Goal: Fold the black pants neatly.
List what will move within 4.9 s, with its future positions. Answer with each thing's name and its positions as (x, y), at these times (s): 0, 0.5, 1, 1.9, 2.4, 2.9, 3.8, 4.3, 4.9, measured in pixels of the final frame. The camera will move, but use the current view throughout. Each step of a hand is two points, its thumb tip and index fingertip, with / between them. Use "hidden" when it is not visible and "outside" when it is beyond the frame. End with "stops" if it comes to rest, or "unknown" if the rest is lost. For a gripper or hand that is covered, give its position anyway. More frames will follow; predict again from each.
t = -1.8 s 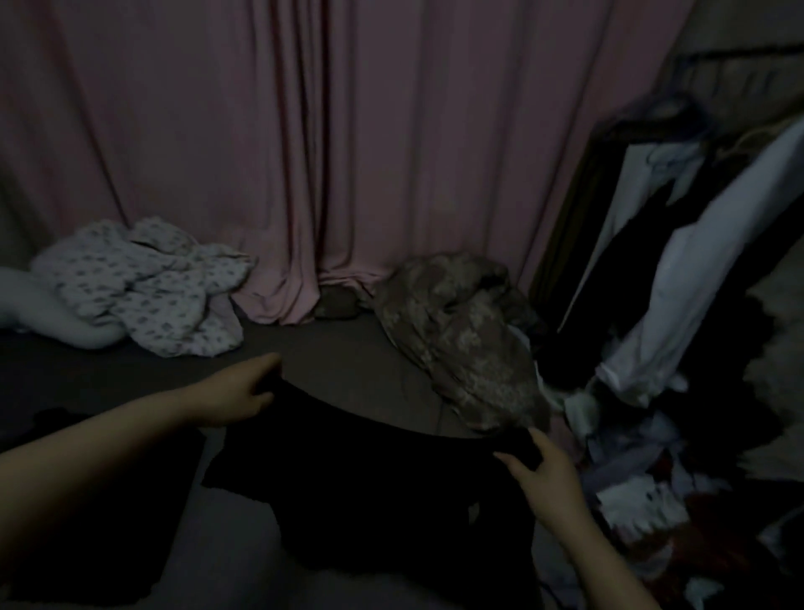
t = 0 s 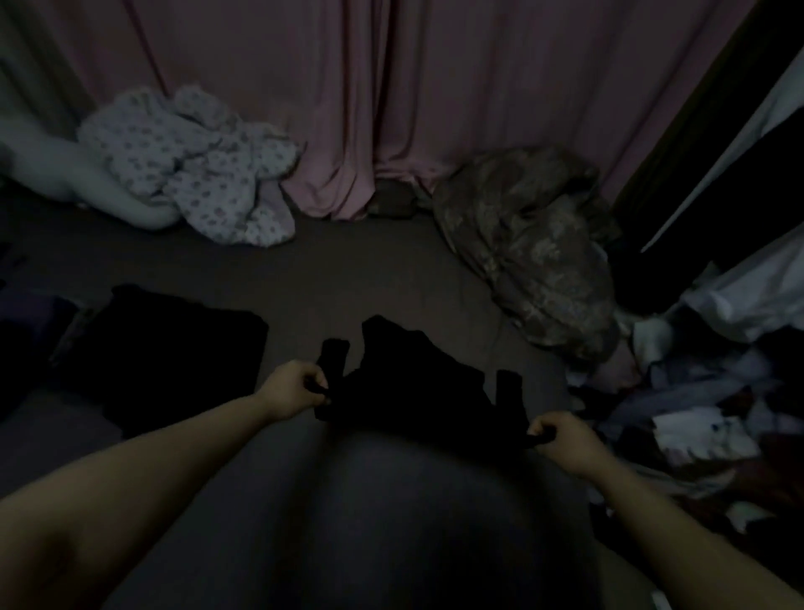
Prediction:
black long-sleeved garment: (421, 396) (409, 481) (411, 472) (411, 471) (422, 465) (398, 473) (400, 473) (396, 472) (386, 454)
right hand: (546, 454)/(537, 448) outside (502, 540)/(499, 536) (529, 413)/(524, 414) (505, 379)/(503, 376) (442, 517)/(462, 502) (417, 603)/(422, 581) (370, 549)/(369, 552) (306, 457)/(316, 447)

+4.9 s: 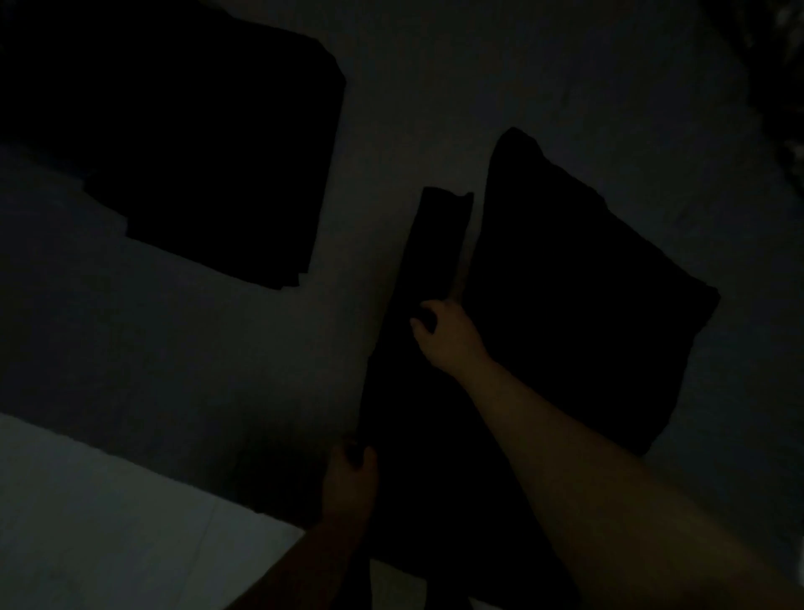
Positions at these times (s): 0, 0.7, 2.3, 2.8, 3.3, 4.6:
black long-sleeved garment: (546, 340) (502, 358) (550, 377) (572, 371) (600, 365) (547, 499)
left hand: (370, 447)/(373, 449) (393, 411)/(379, 408) (460, 471)/(432, 459) unknown
right hand: (411, 316)/(422, 300) (414, 218)/(438, 199) unknown

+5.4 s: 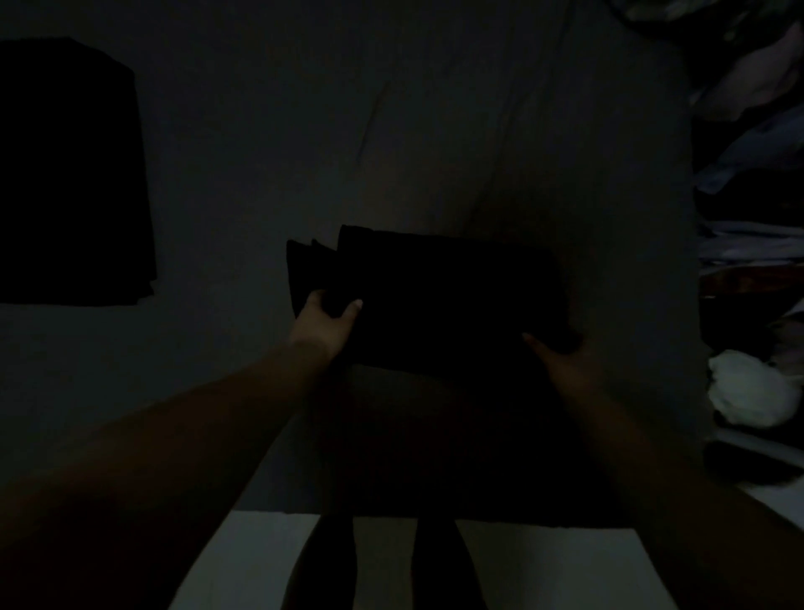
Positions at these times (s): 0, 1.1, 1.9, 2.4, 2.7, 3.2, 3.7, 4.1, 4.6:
black long-sleeved garment: (440, 306) (427, 316) (412, 338) (429, 382) (431, 358) (431, 352) (502, 335) (499, 349) (489, 354)
left hand: (357, 302)/(331, 295) (327, 300)/(308, 301) (333, 359)/(336, 317) (297, 379)/(313, 370) (310, 312)/(305, 301) (332, 363)/(315, 341) (502, 353)/(495, 311) (462, 358)/(435, 323) (458, 333)/(452, 285)
right hand: (515, 329)/(544, 336) (482, 335)/(488, 335) (451, 398)/(454, 321) (548, 383)/(535, 388) (530, 298)/(540, 294) (503, 374)/(536, 375) (523, 382)/(531, 350) (533, 347)/(554, 352) (475, 309)/(497, 307)

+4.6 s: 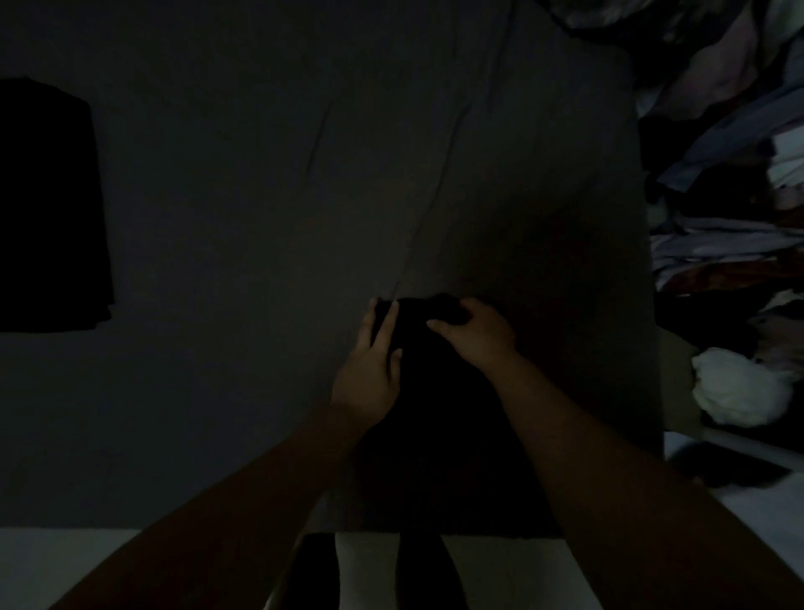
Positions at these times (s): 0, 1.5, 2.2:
black long-sleeved garment: (433, 365) outside outside
left hand: (400, 344)/(393, 297) outside outside
right hand: (416, 320)/(447, 317) outside outside

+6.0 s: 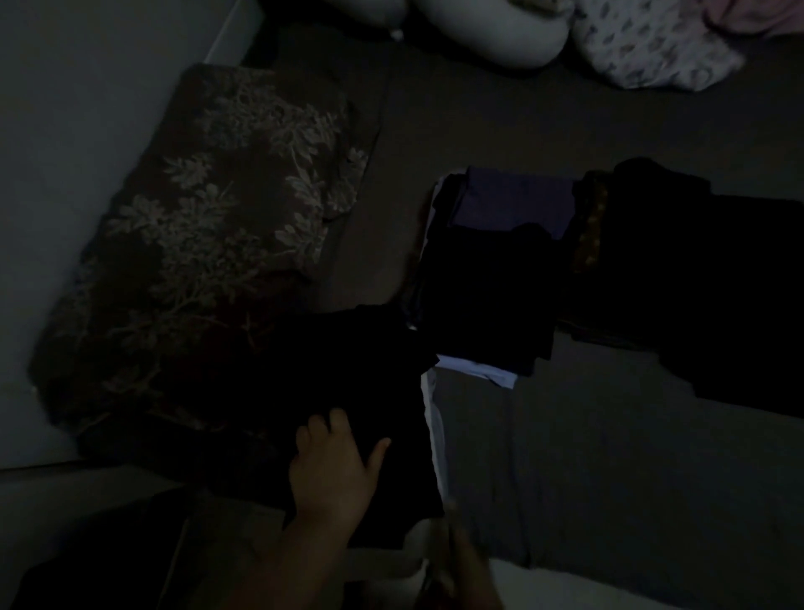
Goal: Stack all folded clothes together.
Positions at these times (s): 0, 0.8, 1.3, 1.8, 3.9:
black long-sleeved garment: (358, 409) (352, 430) (350, 468) (565, 587) outside
folded stack of black and white clothes: hidden (364, 536) (387, 602) hidden outside
left hand: (389, 433)/(343, 410) (305, 413)/(330, 429) (309, 451)/(337, 466) (516, 587)/(502, 525) outside

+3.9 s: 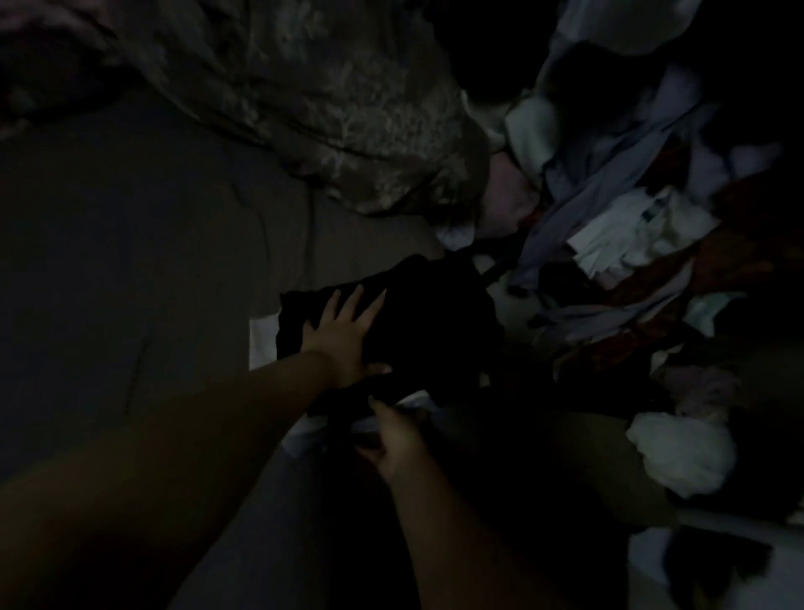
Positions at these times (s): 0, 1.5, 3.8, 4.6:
black long-sleeved garment: (396, 327) hidden (406, 301) (406, 301)
folded stack of black and white clothes: (339, 409) hidden (268, 363) (268, 363)
stack of folded black pants: hidden outside (337, 594) (219, 586)
left hand: (394, 367)/(385, 286) outside (281, 525)/(229, 490) outside
right hand: (362, 394)/(378, 399) outside (472, 557)/(539, 530) outside

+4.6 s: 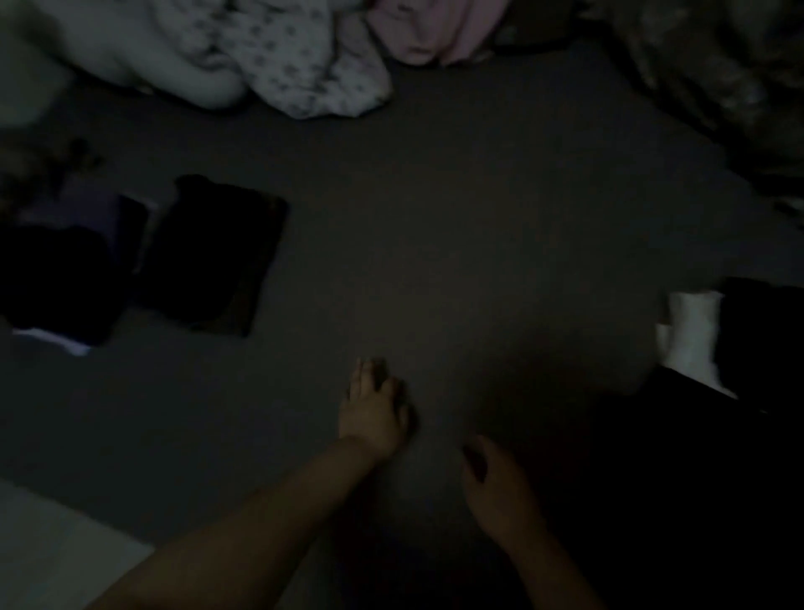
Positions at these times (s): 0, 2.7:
folded stack of black and brown clothes: (214, 255) (761, 515)
left hand: (408, 400)/(397, 370) outside

